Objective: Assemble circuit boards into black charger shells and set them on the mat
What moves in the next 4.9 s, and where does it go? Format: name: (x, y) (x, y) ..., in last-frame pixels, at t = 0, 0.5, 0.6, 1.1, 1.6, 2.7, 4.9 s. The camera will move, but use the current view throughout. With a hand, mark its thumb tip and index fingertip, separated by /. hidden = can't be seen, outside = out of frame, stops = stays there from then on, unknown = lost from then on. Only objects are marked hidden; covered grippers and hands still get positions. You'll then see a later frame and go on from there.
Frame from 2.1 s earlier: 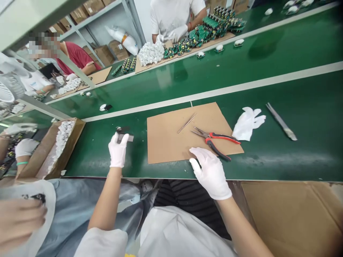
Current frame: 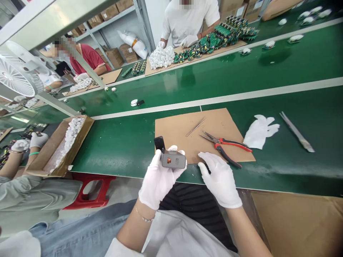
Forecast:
black charger shell: (173, 160) (162, 160) (161, 160) (160, 162) (161, 162) (183, 160) (163, 143)
circuit board with white pad and black plug cap: hidden hidden hidden hidden hidden (185, 159) (238, 166)
red and black needle-nose pliers: (220, 143) (220, 143) (220, 143) (220, 143) (220, 143) (260, 176) (265, 205)
left hand: (160, 149)/(171, 148) (152, 150)/(163, 148) (150, 151)/(162, 149) (149, 152)/(160, 152) (154, 157)/(162, 152) (179, 166)/(195, 146) (165, 148)/(165, 134)
right hand: (201, 163)/(199, 154) (201, 163)/(199, 154) (201, 166)/(199, 156) (201, 166)/(200, 156) (224, 156)/(222, 151) (255, 185)/(238, 170) (252, 219)/(258, 219)

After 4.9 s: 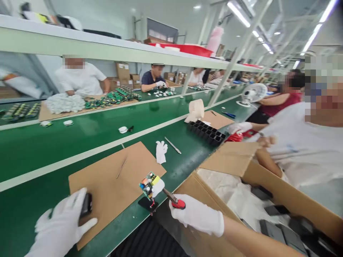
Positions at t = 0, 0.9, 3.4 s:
black charger shell: (86, 205) (74, 211) (74, 211)
circuit board with white pad and black plug cap: (152, 186) (127, 193) (30, 237)
red and black needle-nose pliers: (176, 201) (160, 199) (145, 179)
left hand: (91, 210)/(87, 191) (122, 199)/(118, 189) (129, 230)/(131, 245)
right hand: (177, 218)/(178, 215) (160, 202)/(164, 204) (158, 204)/(146, 198)

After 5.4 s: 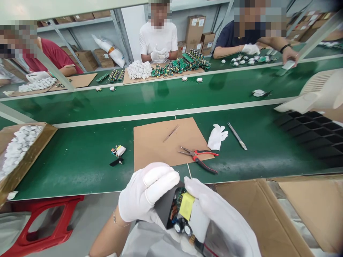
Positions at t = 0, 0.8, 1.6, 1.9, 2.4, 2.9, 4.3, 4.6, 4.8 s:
black charger shell: (167, 206) (166, 203) (169, 194) (169, 187) (151, 157) (151, 158) (71, 186) (81, 181) (88, 177)
circuit board with white pad and black plug cap: (188, 214) (186, 210) (180, 195) (174, 186) hidden hidden hidden hidden hidden
left hand: (175, 214)/(177, 175) (174, 215)/(176, 174) (179, 211)/(177, 170) (180, 204)/(173, 169) (138, 147)/(153, 145) (135, 145)/(152, 146) (93, 176)/(78, 171) unknown
right hand: (189, 232)/(199, 200) (187, 225)/(188, 197) (188, 205)/(188, 168) (172, 191)/(168, 161) (194, 160)/(189, 151) (187, 164)/(184, 158) (183, 168)/(181, 164) stops

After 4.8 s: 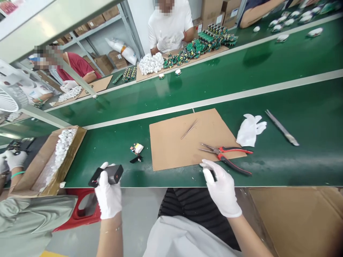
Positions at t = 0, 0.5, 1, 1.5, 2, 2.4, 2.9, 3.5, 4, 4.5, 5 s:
black charger shell: (111, 174) (167, 178) (188, 189) (186, 194) (188, 202) (167, 188) (157, 180) (154, 180) (155, 184) (158, 184) (163, 183)
circuit board with white pad and black plug cap: hidden hidden (188, 183) (189, 192) (190, 200) (168, 186) (158, 178) (154, 178) (155, 182) (159, 182) (163, 181)
slim metal tweezers: (189, 129) (189, 129) (189, 129) (189, 129) (189, 129) (187, 132) (203, 145) (213, 187) (210, 209) (209, 206) (210, 202)
left hand: (111, 168)/(113, 163) (152, 162)/(169, 161) (189, 191)/(186, 167) (190, 194)/(189, 176) (190, 195)/(189, 187) (175, 184)/(164, 174) (170, 176)/(151, 166) (168, 174)/(146, 166) (169, 175)/(147, 170) (173, 177)/(150, 169) (175, 178)/(156, 168)
right hand: (206, 169)/(203, 162) (205, 170)/(202, 163) (212, 174)/(192, 172) (241, 245)/outside (216, 193)/(210, 182) (195, 132)/(189, 131) (196, 140)/(195, 145) (212, 186)/(207, 186) (205, 206)/(207, 208) (208, 215)/(210, 209) (207, 208)/(211, 206)

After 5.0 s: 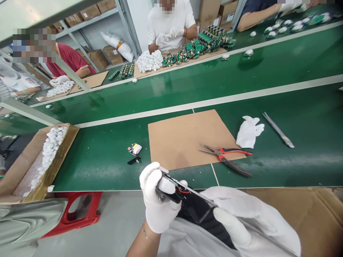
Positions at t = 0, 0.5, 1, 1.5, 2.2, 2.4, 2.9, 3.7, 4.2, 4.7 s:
black charger shell: (167, 188) (168, 188) (168, 190) (169, 193) (168, 191) (171, 191) (172, 195) (176, 197) (175, 193) (177, 194)
circuit board with white pad and black plug cap: (167, 186) (169, 186) (169, 188) (170, 191) (169, 189) (171, 189) (173, 193) (178, 194) (177, 191) (178, 191)
slim metal tweezers: (226, 212) (232, 219) (231, 225) (206, 186) (232, 191) (223, 189) (216, 182) (208, 181) (242, 194) (248, 219)
left hand: (179, 181)/(160, 172) (180, 181)/(163, 171) (180, 182)/(163, 173) (181, 185)/(164, 179) (185, 190)/(165, 172) (190, 205)/(169, 173) (197, 217)/(173, 176) (183, 198)/(175, 177) (179, 189)/(172, 174) (180, 192)/(174, 174)
right hand: (217, 215)/(224, 214) (219, 214)/(223, 215) (224, 220)/(226, 220) (204, 172)/(209, 190) (233, 180)/(231, 199) (223, 174)/(225, 195) (218, 168)/(219, 187) (205, 165)/(210, 184) (238, 180)/(234, 197) (245, 217)/(227, 209)

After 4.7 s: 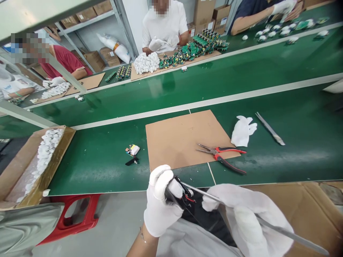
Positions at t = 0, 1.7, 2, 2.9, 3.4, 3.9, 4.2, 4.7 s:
black charger shell: (174, 192) (173, 192) (173, 191) (174, 193) (164, 187) (176, 194) (177, 194) (180, 195)
circuit board with white pad and black plug cap: (176, 189) (174, 190) (174, 188) (175, 191) (164, 184) (177, 192) (179, 190) (182, 192)
slim metal tweezers: (238, 211) hidden (224, 228) (208, 180) (183, 152) (185, 155) stops
left hand: (178, 190)/(171, 173) (181, 192)/(170, 174) (180, 191)/(169, 173) (184, 196)/(171, 176) (177, 188)/(160, 168) (179, 193)/(179, 178) (184, 197)/(181, 179) (186, 194)/(184, 177)

